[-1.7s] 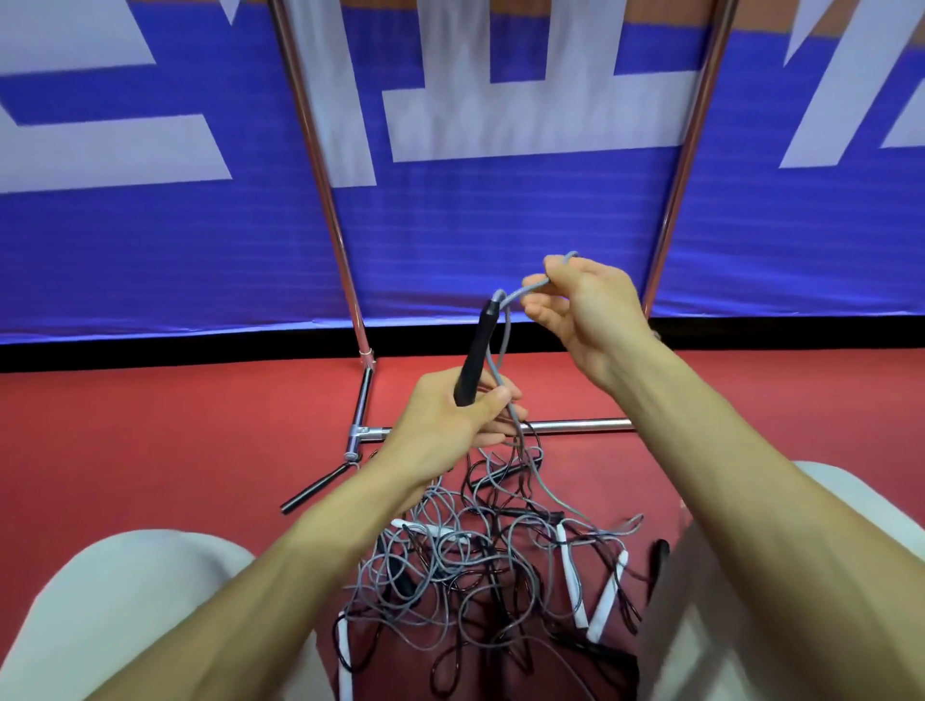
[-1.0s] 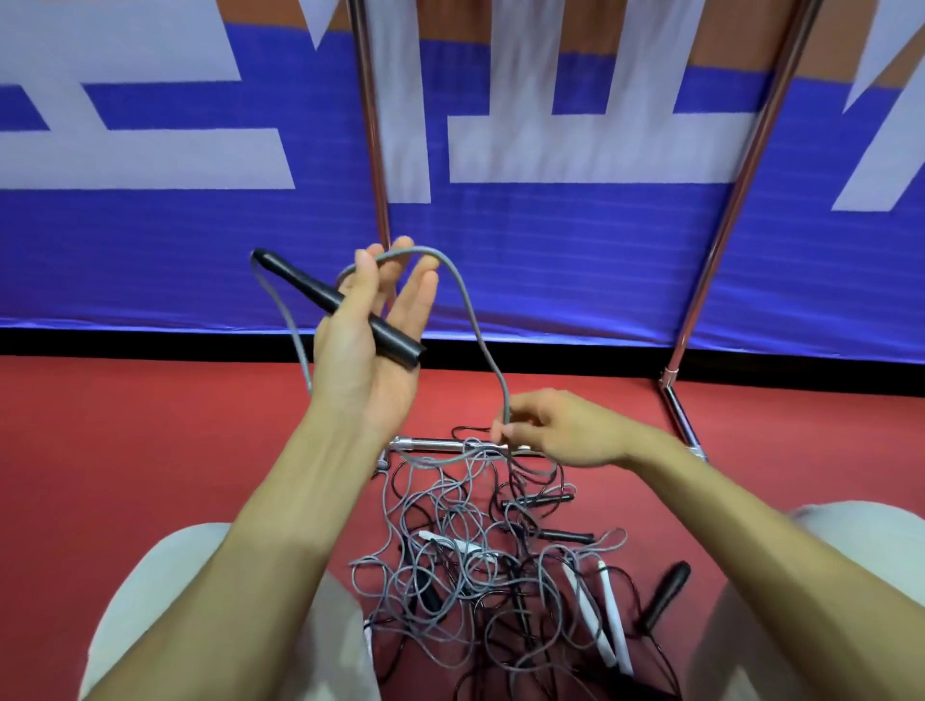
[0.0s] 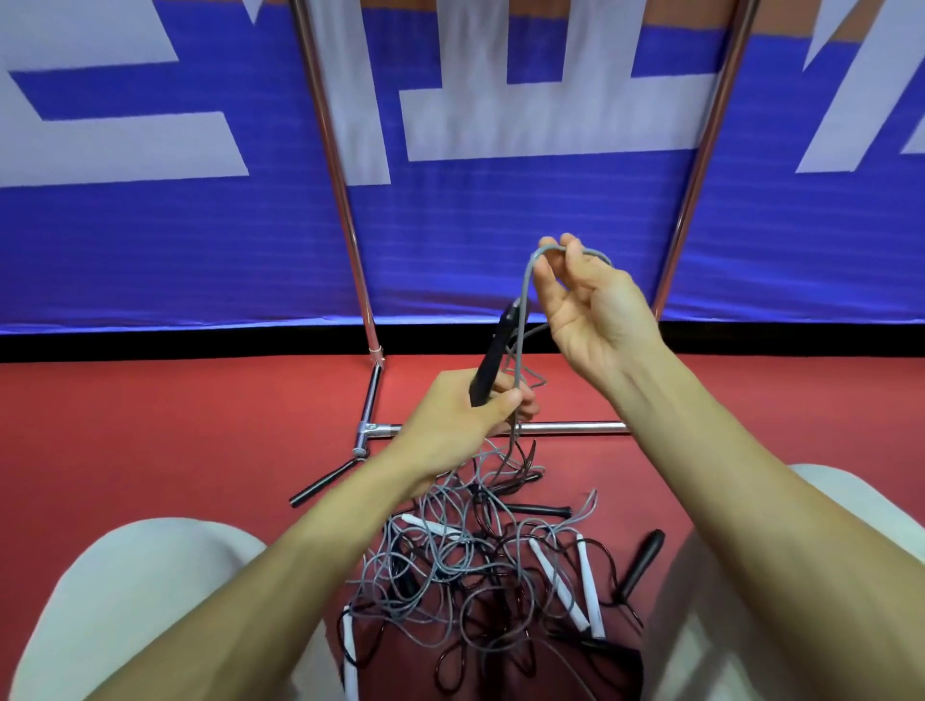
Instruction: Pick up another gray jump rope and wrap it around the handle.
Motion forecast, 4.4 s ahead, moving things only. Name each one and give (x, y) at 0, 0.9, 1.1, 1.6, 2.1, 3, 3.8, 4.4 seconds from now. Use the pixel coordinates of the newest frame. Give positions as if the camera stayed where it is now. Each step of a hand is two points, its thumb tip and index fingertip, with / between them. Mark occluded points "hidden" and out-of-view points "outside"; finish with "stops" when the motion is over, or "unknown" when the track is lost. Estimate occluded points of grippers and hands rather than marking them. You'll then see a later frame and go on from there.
gray jump rope with black handles: (503, 347) (310, 294) (317, 302) (441, 320) (453, 317) (361, 311) (488, 338) (328, 330)
left hand: (515, 392)/(532, 399) (307, 236)/(324, 217) (314, 254)/(338, 242) (473, 332)/(493, 332) (479, 325)/(492, 335) (380, 284)/(392, 272) (512, 362)/(522, 370) (331, 276)/(339, 271)
right hand: (563, 242)/(561, 240) (465, 382)/(454, 396) (473, 348)/(464, 357) (549, 233)/(538, 237) (550, 257)/(535, 273) (501, 304)/(494, 316) (564, 235)/(550, 243) (430, 424)/(433, 434)

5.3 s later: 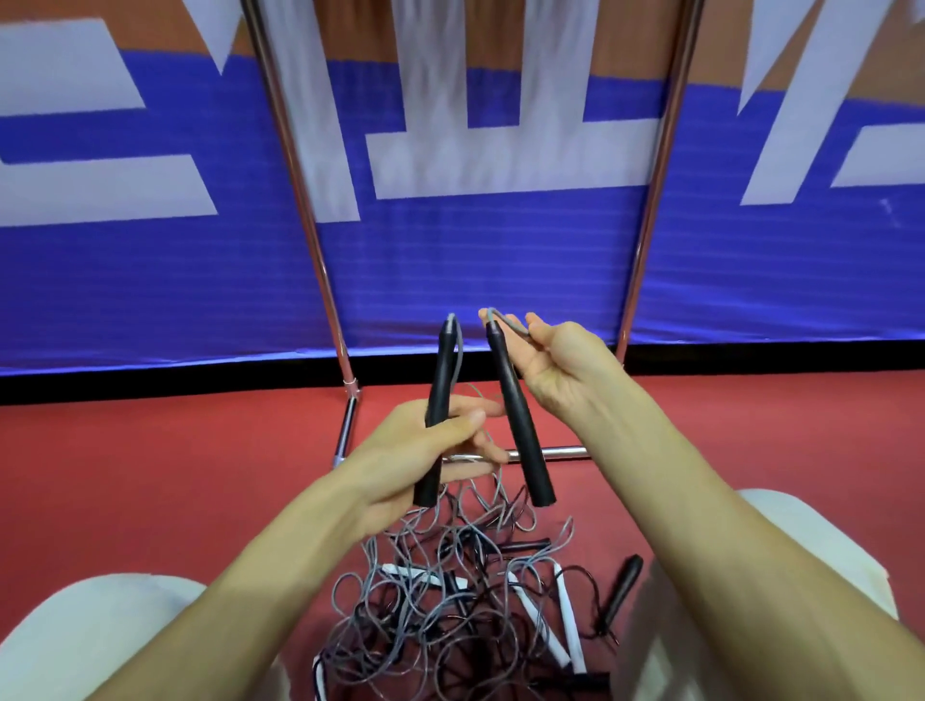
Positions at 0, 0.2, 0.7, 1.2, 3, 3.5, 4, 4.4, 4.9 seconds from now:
gray jump rope with black handles: (474, 405) (457, 390) (430, 375) (414, 382) (265, 325) (437, 402) (473, 414) (394, 346) (403, 400)
left hand: (483, 414)/(504, 413) (479, 400)/(489, 376) (436, 381)/(430, 393) (394, 392)/(401, 377) (278, 295)/(316, 322) (425, 374)/(391, 437) (437, 398)/(417, 445) (336, 342)/(372, 342) (376, 371)/(348, 423)
right hand: (519, 324)/(516, 309) (505, 333)/(497, 314) (514, 326)/(497, 326) (457, 313)/(445, 367) (407, 454)/(451, 466) (455, 363)/(481, 368) (481, 350)/(495, 356) (431, 380)/(431, 409) (432, 394)/(434, 402)

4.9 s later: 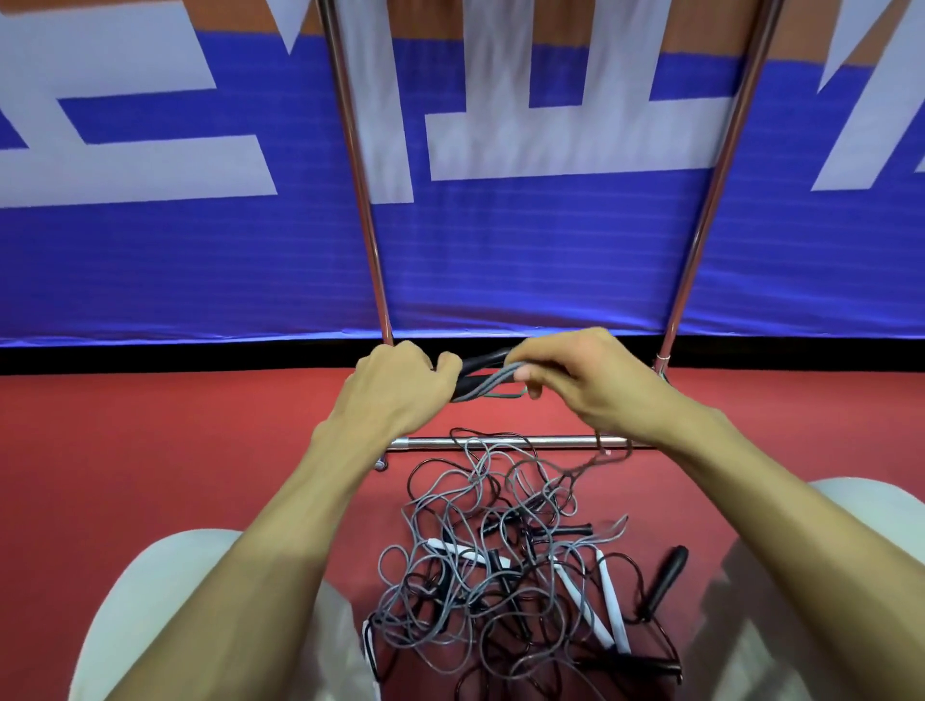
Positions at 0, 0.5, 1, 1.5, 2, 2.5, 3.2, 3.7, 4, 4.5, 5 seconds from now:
gray jump rope with black handles: (477, 376) (541, 417) (475, 318) (477, 375) (512, 406) (521, 358) (454, 343) (498, 403) (545, 431) (500, 332) (464, 343)
left hand: (449, 347)/(420, 396) (542, 453)/(510, 453) (459, 339)/(476, 299) (477, 416)/(448, 369) (534, 453)/(459, 422) (511, 395)/(513, 372) (459, 368)/(432, 347) (481, 438)/(481, 408) (570, 480)/(535, 448) (508, 367)/(503, 295) (468, 368)/(463, 344)
right hand: (509, 369)/(510, 378) (536, 358)/(575, 370) (521, 362)/(549, 398) (513, 385)/(508, 378) (517, 374)/(557, 372) (526, 348)/(526, 346) (535, 437)/(543, 448) (527, 367)/(534, 366) (530, 366)/(552, 352) (526, 336)/(527, 371) (523, 438)/(549, 438)

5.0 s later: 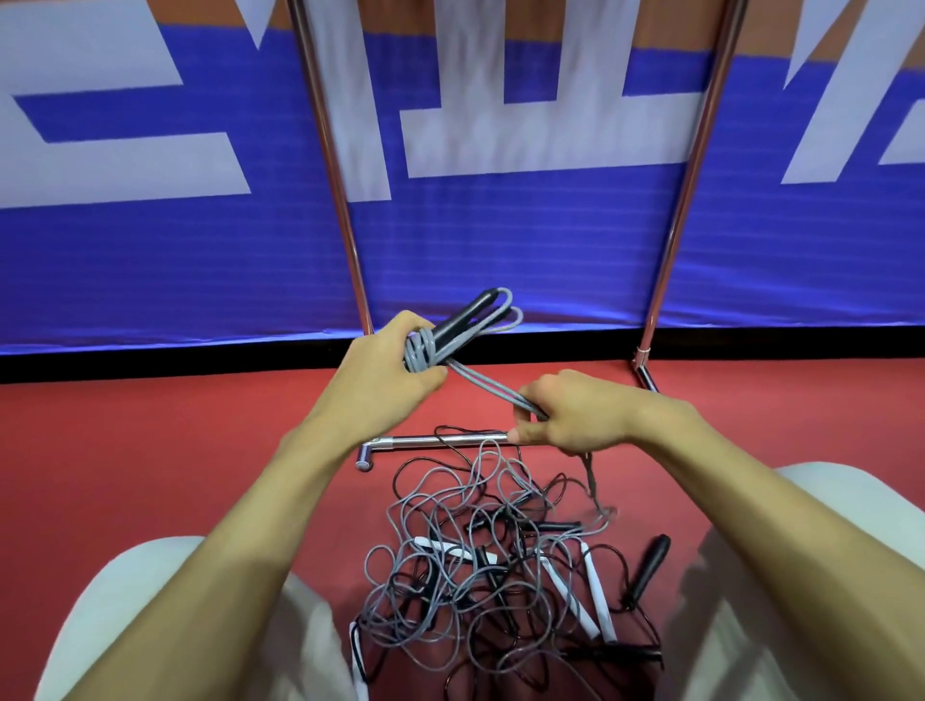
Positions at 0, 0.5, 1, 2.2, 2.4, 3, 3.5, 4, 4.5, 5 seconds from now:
gray jump rope with black handles: (441, 340) (477, 404) (516, 401) (470, 392) (502, 421) (476, 330) (437, 346) (506, 391) (477, 340) (452, 344)
left hand: (445, 366)/(439, 341) (499, 463)/(459, 406) (519, 432)/(514, 406) (478, 421)/(466, 384) (502, 461)/(501, 428) (495, 360)/(479, 264) (440, 364)/(407, 340) (530, 411)/(480, 388) (491, 359)/(490, 309) (473, 359)/(443, 339)
right hand: (502, 434)/(528, 433) (490, 395)/(502, 395) (511, 341)/(545, 346) (516, 363)/(489, 362) (494, 367)/(513, 353) (493, 346)/(496, 389) (494, 400)/(512, 407) (513, 340)/(532, 320) (509, 345)/(505, 332) (484, 399)/(500, 403)

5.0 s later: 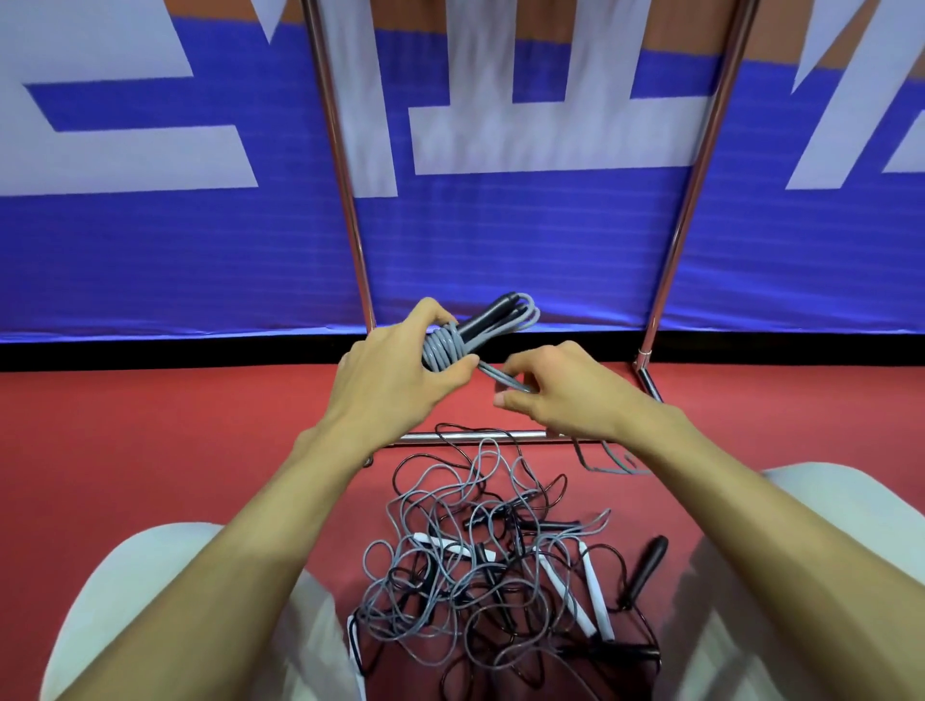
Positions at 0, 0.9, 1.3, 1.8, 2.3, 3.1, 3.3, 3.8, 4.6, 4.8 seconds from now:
gray jump rope with black handles: (458, 340) (521, 392) (475, 327) (459, 352) (498, 419) (452, 328) (454, 342) (461, 372) (493, 363) (467, 375)
left hand: (478, 354)/(450, 334) (543, 415)/(505, 416) (509, 338)/(508, 271) (470, 364)/(455, 330) (528, 451)/(496, 421) (477, 335)/(481, 319) (476, 354)/(457, 331) (470, 383)/(453, 355) (517, 371)/(509, 382) (481, 340)/(501, 289)
right hand: (488, 395)/(504, 399) (521, 347)/(515, 343) (509, 332)/(524, 377) (509, 401)/(521, 413) (496, 405)/(518, 376) (501, 377)/(512, 391) (505, 382)/(527, 393) (501, 392)/(503, 391) (533, 336)/(535, 346) (499, 351)/(500, 358)

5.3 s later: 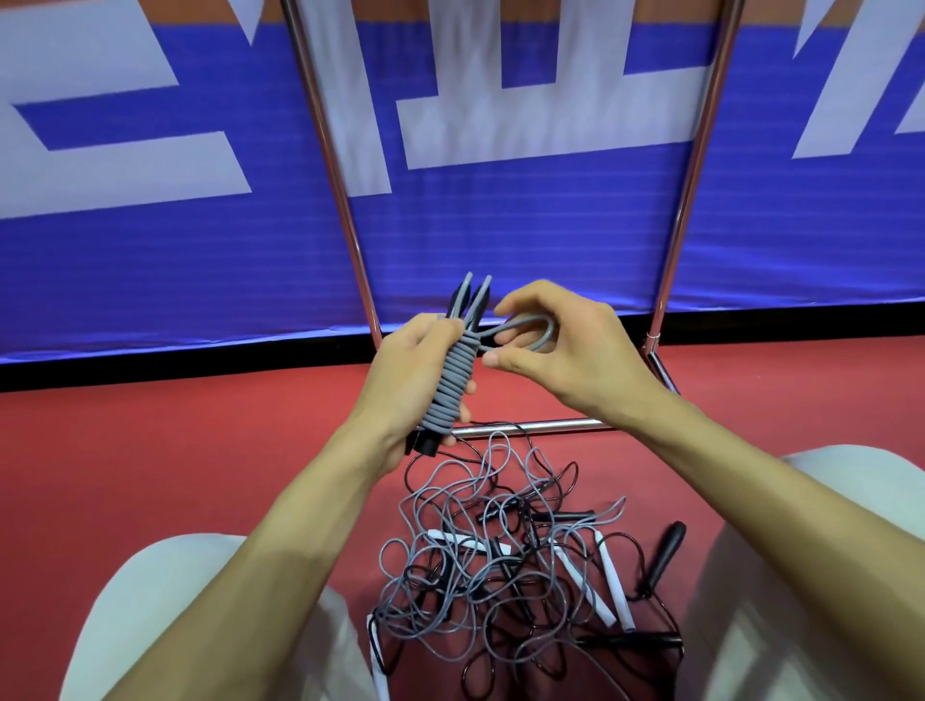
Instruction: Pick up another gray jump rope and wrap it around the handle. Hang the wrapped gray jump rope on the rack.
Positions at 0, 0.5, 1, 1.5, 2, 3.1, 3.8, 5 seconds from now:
gray jump rope with black handles: (454, 370) (457, 365) (469, 381) (471, 390) (474, 378) (514, 193) outside outside
left hand: (461, 321)/(475, 338) (455, 304)/(493, 341) (468, 326)/(488, 349) (486, 323)/(503, 365) (494, 366)/(478, 378) (578, 19)/(607, 61) outside outside
right hand: (479, 359)/(496, 317) (507, 298)/(521, 276) (508, 338)/(491, 273) (519, 343)/(496, 274) (505, 364)/(517, 364) outside outside outside

